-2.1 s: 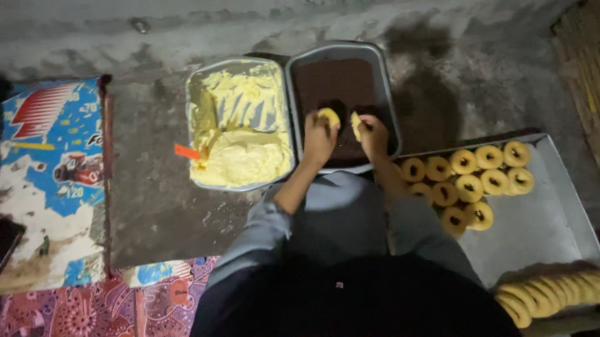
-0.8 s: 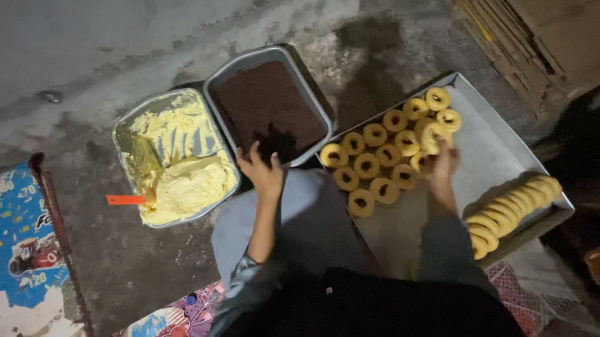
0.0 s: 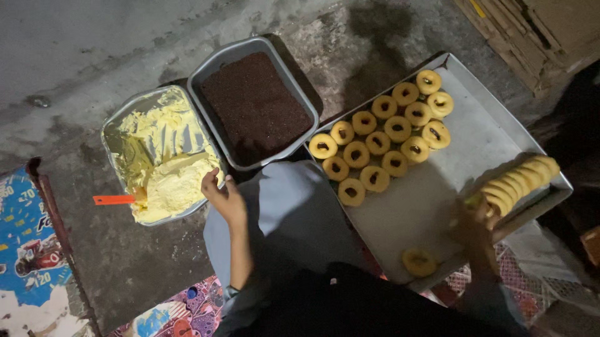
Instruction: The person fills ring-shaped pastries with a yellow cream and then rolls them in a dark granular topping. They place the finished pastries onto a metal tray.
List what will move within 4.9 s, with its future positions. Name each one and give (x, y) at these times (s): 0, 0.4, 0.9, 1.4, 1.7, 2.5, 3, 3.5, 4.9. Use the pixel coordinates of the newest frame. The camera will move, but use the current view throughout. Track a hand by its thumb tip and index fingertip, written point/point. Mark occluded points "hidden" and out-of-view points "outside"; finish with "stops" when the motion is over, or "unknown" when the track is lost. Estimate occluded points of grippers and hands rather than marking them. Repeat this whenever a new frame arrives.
ring pastry: hidden (454, 215) (275, 209) (211, 239) (207, 238) (194, 219) (194, 217) (226, 190) (263, 141)
ring pastry: hidden (465, 206) (265, 204) (182, 241) (174, 221) (169, 185) (175, 182) (206, 175) (297, 127)
left hand: (228, 176)/(215, 169) (238, 180)/(228, 174) (252, 192)/(251, 184) (178, 244)/(182, 231) (174, 248)/(185, 234) (169, 233)/(177, 213) (170, 232)/(178, 214) (206, 193)/(215, 179) (248, 146)/(256, 139)
right hand: (445, 211)/(467, 194) (452, 218)/(465, 208) (266, 223)/(255, 193) (184, 239)/(174, 232) (186, 227)/(172, 222) (181, 194)/(169, 194) (184, 192)/(171, 194) (225, 178)/(213, 173) (310, 112)/(297, 112)

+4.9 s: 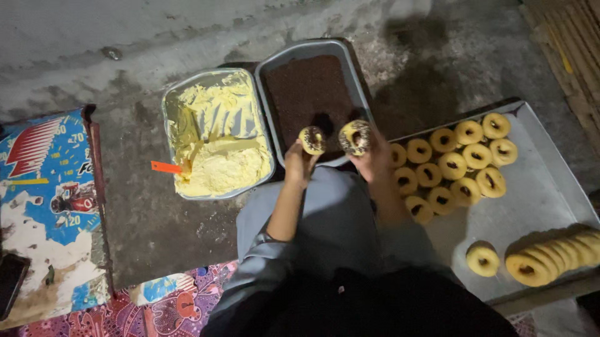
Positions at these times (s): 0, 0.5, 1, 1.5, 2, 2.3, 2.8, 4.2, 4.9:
ring pastry: (312, 140) (419, 255) (413, 246) (388, 241) stops
ring pastry: (356, 138) (473, 226) (442, 254) (440, 245) (418, 223) (371, 211) (316, 216) (302, 268) (292, 116)
left hand: (299, 143)/(308, 138) (413, 262)/(408, 252) (409, 248)/(408, 242) (212, 232)/(213, 230) (222, 210)/(198, 193) (227, 211)/(207, 190) (248, 224)/(242, 203) (265, 279)/(275, 271) (262, 211)/(260, 215)
right hand: (374, 127)/(360, 123) (481, 243)/(480, 230) (446, 257)/(454, 251) (429, 239)/(443, 235) (415, 228)/(436, 225) (369, 222)/(394, 212) (313, 239)/(314, 230) (317, 252)/(308, 237) (298, 124)/(290, 114)

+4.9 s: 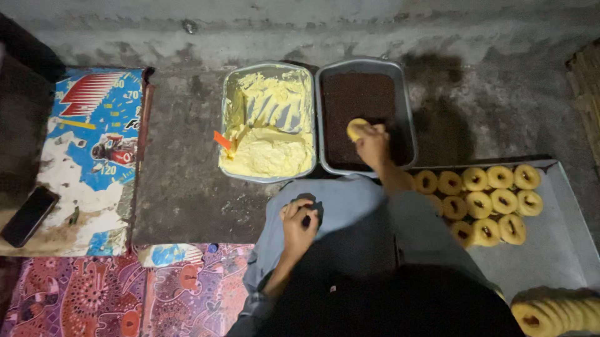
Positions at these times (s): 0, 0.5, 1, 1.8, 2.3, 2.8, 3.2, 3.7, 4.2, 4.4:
ring pastry: (358, 130) (408, 178) (445, 278) (431, 276) stops
ring pastry: (503, 309) (503, 309) (503, 309) (534, 323) (433, 251) (279, 228) (262, 213) (261, 203) (256, 200) (277, 197)
ring pastry: (532, 320) (532, 320) (532, 320) outside (444, 241) (282, 221) (275, 161) (262, 175) (255, 194) (290, 174)
left hand: (314, 212)/(311, 215) (312, 217)/(312, 213) (234, 225)/(234, 225) (227, 233)/(227, 230) (321, 240)/(328, 222) (258, 232)/(278, 217) (237, 215)/(253, 206) (240, 208)/(252, 195) (248, 204)/(253, 192) (262, 199)/(270, 189)
right hand: (360, 139)/(355, 127) (426, 184)/(419, 175) (437, 280)/(446, 272) (544, 322)/outside (435, 255)/(448, 245) (294, 241)/(295, 215) (273, 171)/(267, 166) (264, 186)/(258, 178) (267, 206)/(259, 200) (295, 189)/(289, 180)

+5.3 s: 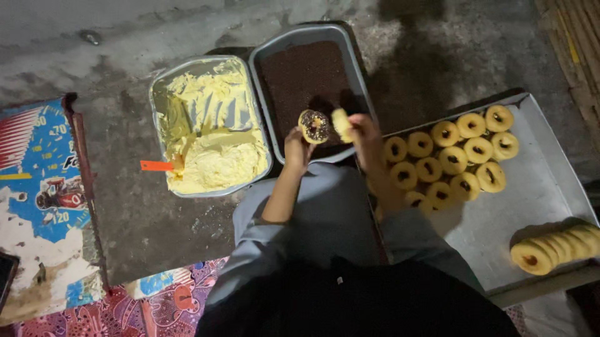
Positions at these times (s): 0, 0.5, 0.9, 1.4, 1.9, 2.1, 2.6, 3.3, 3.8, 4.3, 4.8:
ring pastry: (314, 126) (354, 136) hidden hidden hidden hidden hidden hidden hidden hidden hidden
ring pastry: (342, 124) (366, 137) (471, 235) (423, 226) stops
ring pastry: (531, 258) (531, 258) (531, 258) (537, 258) (477, 223) (304, 230) (215, 232) (220, 197) (217, 196) (226, 191) (286, 144)
ring pastry: hidden hidden (551, 258) (561, 261) (488, 228) (316, 228) (207, 238) (209, 160) (219, 154) (218, 188) (327, 127)
left hand: (301, 128)/(310, 124) (322, 134)/(308, 120) (282, 175)/(273, 164) (284, 213)/(257, 205) (285, 248)/(250, 223) (289, 236)/(286, 208) (195, 232)/(215, 214) (196, 204)/(214, 188) (200, 206)/(211, 189) (214, 196)/(225, 181) (279, 147)/(287, 144)
right hand: (347, 130)/(346, 122) (378, 137)/(368, 135) (474, 233)/(467, 227) (523, 246)/(555, 252) (462, 217)/(491, 209) (315, 247)/(321, 220) (229, 248)/(216, 234) (216, 176)/(207, 169) (220, 165)/(211, 160) (234, 191)/(220, 185) (322, 132)/(319, 127)

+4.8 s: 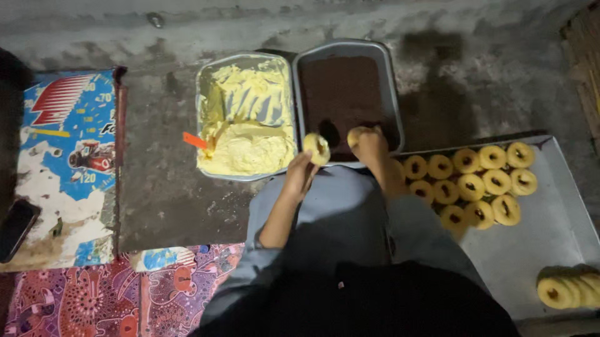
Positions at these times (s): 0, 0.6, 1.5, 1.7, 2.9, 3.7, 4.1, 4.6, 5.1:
ring pastry: (316, 149) (347, 135) (559, 249) hidden hidden hidden hidden hidden hidden
ring pastry: (358, 139) (367, 134) (551, 241) (549, 238) (537, 200) stops
ring pastry: (553, 293) (553, 293) (553, 293) (553, 293) (509, 251) (253, 212) (231, 203) (238, 195) (246, 192)
ring pastry: (567, 291) (567, 291) (567, 291) (567, 291) (518, 251) (253, 208) (234, 156) (241, 158) (248, 166)
left hand: (310, 151)/(317, 149) (333, 139)/(342, 136) (295, 225)/(280, 202) (300, 232)/(278, 206) (307, 224)/(300, 211) (239, 206)/(251, 190) (212, 204)/(229, 193) (220, 200)/(234, 187) (232, 197)/(242, 185)
right hand: (353, 142)/(351, 137) (376, 142)/(376, 129) (565, 245)/(564, 238) (572, 240)/(572, 235) (512, 242)/(542, 251) (262, 198)/(260, 186) (248, 167)/(239, 162) (251, 166)/(241, 163) (260, 174)/(249, 168)

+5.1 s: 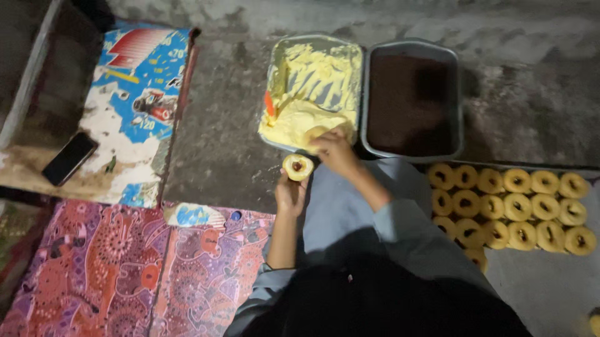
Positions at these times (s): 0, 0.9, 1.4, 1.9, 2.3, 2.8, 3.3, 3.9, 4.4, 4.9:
ring pastry: (297, 167) (395, 117) (418, 142) hidden hidden hidden hidden hidden hidden hidden
ring pastry: (317, 139) (446, 138) (450, 136) (565, 288) (583, 292) stops
left hand: (282, 168)/(294, 159) (387, 120)/(388, 119) (405, 137)/(415, 138) (386, 135)/(382, 122) (379, 148)/(379, 137) (293, 158)/(288, 147) (310, 155)/(310, 144) (295, 151)/(293, 145) (309, 159)/(308, 153) (377, 190)/(383, 187)
right hand: (318, 151)/(310, 142) (443, 143)/(442, 137) (433, 140)/(442, 131) (540, 278)/(542, 278) (573, 305)/outside outside outside outside outside outside

